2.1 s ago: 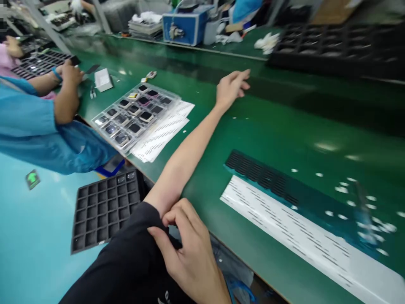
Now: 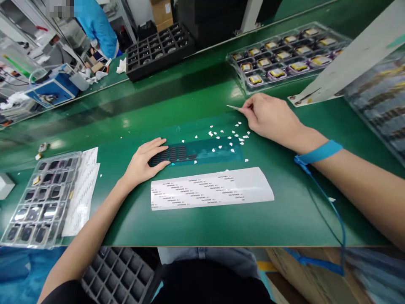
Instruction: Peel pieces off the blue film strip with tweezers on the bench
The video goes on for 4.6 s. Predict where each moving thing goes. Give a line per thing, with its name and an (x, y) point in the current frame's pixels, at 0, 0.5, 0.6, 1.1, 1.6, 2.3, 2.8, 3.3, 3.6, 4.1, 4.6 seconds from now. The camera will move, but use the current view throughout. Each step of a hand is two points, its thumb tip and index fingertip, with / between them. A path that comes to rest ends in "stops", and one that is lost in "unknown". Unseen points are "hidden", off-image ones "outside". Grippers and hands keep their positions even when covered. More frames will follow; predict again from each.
blue film strip with black pieces: (196, 153) (192, 124) (193, 124) (179, 103) (155, 90) (143, 99) (141, 99) (170, 47) (246, 153) (237, 150) (203, 119)
metal tweezers: (238, 109) (241, 104) (240, 104) (241, 103) (239, 104) (237, 106) (237, 107) (241, 103) (255, 91) (271, 86) (273, 86)
left hand: (168, 161)/(169, 148) (169, 135)/(166, 126) (172, 139)/(168, 127) (159, 115)/(161, 106) (137, 109)/(137, 101) (132, 114)/(132, 112) (131, 115)/(131, 116) (161, 111)/(157, 108) (190, 151)/(199, 148) (187, 152)/(202, 147) (167, 131)/(173, 123)
right hand: (239, 106)/(243, 110) (245, 103)/(238, 101) (246, 103)/(238, 102) (245, 103)/(238, 101) (245, 104)/(238, 102) (243, 106)/(237, 104) (243, 106)/(237, 104) (249, 99)/(239, 101) (261, 85)/(248, 92) (269, 83)/(256, 85) (263, 82)/(263, 84)

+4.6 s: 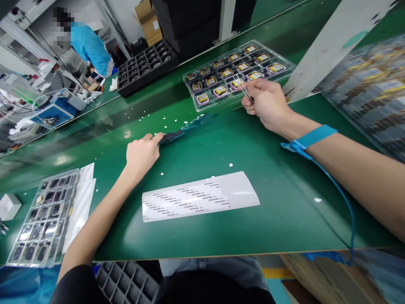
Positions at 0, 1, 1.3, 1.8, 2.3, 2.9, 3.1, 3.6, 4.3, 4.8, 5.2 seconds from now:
blue film strip with black pieces: (187, 129) (140, 119) (138, 118) (135, 115) (134, 116) (130, 118) (120, 117) (173, 136) (162, 173) (148, 161) (156, 188)
metal tweezers: (246, 93) (241, 98) (241, 98) (239, 99) (238, 99) (236, 99) (237, 98) (238, 102) (238, 101) (233, 100) (234, 101)
left hand: (154, 144)/(160, 135) (125, 134)/(125, 134) (125, 134)/(125, 134) (121, 133)/(121, 132) (119, 134)/(120, 134) (117, 134)/(117, 132) (114, 130)/(114, 126) (147, 147)/(143, 153) (132, 185)/(132, 187) (112, 178)/(121, 166) (112, 197)/(131, 182)
right hand: (239, 89)/(239, 91) (232, 95)/(234, 96) (233, 96)/(233, 96) (232, 96)/(232, 97) (231, 97)/(231, 98) (230, 96)/(230, 99) (230, 95)/(231, 99) (232, 97)/(230, 99) (229, 91)/(230, 101) stops

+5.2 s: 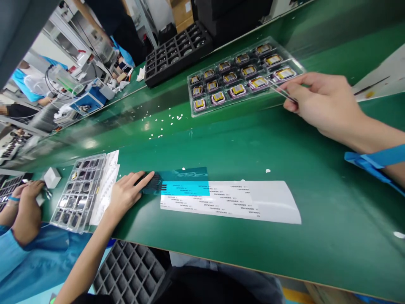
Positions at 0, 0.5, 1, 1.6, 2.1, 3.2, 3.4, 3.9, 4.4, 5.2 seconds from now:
blue film strip with black pieces: (175, 182) (177, 162) (162, 129) (183, 132) (239, 182) (205, 145) (186, 133) (186, 145) (260, 253) (220, 168)
metal tweezers: (283, 93) (279, 93) (274, 92) (276, 93) (273, 91) stops
left hand: (133, 184)/(152, 173) (134, 170)/(153, 157) (137, 141)/(140, 139) (150, 149)/(153, 147) (173, 176)/(193, 165) (160, 154)/(170, 143) (154, 145)/(157, 136) (169, 151)/(171, 151) (191, 195)/(203, 193) (166, 167)/(177, 158)

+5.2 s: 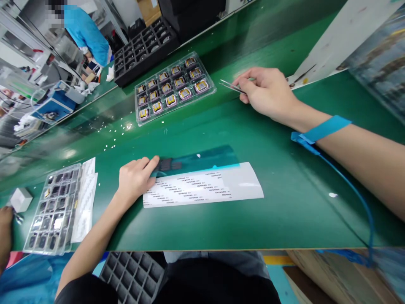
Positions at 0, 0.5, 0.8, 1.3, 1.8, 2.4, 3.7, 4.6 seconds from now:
blue film strip with black pieces: (197, 161) (155, 113) (149, 118) (150, 127) (220, 242) (212, 228) (149, 224) (193, 140)
white printed backing sheet: (202, 185) (202, 185) (202, 185) (202, 185) (202, 185) (194, 180) (134, 187) (133, 195)
left hand: (146, 169)/(156, 158) (131, 143)/(133, 142) (128, 143)/(130, 144) (129, 145)/(129, 149) (170, 198)/(175, 188) (167, 197)/(173, 187) (114, 210)/(120, 195) (147, 157)/(158, 146)

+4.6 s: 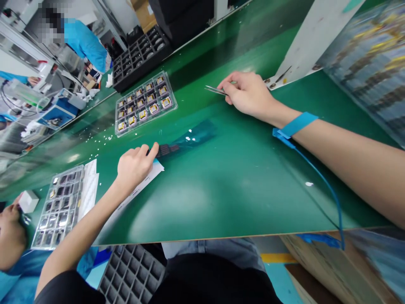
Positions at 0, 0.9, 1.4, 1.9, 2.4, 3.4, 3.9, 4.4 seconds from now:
blue film strip with black pieces: (187, 139) (137, 118) (140, 144) (252, 134) (177, 139) (207, 144) (199, 146) (199, 146)
metal tweezers: (216, 90) (216, 92) (217, 93) (220, 92) (218, 93) (228, 92) (226, 93) (153, 154)
white printed backing sheet: (130, 194) (130, 194) (130, 194) (179, 186) (186, 179) stops
left hand: (144, 156)/(154, 146) (130, 141)/(129, 149) (118, 160)/(121, 154) (179, 154)/(191, 144) (154, 172)/(156, 152) (163, 180)/(167, 161) (156, 173)/(156, 158) (132, 122)/(138, 126)
right hand: (217, 86)/(217, 92) (222, 87)/(218, 92) (225, 89)/(218, 93) (218, 89)/(218, 95) (216, 86)/(220, 95) (220, 92)/(222, 94) (217, 90)/(222, 96) (160, 158)/(145, 154)

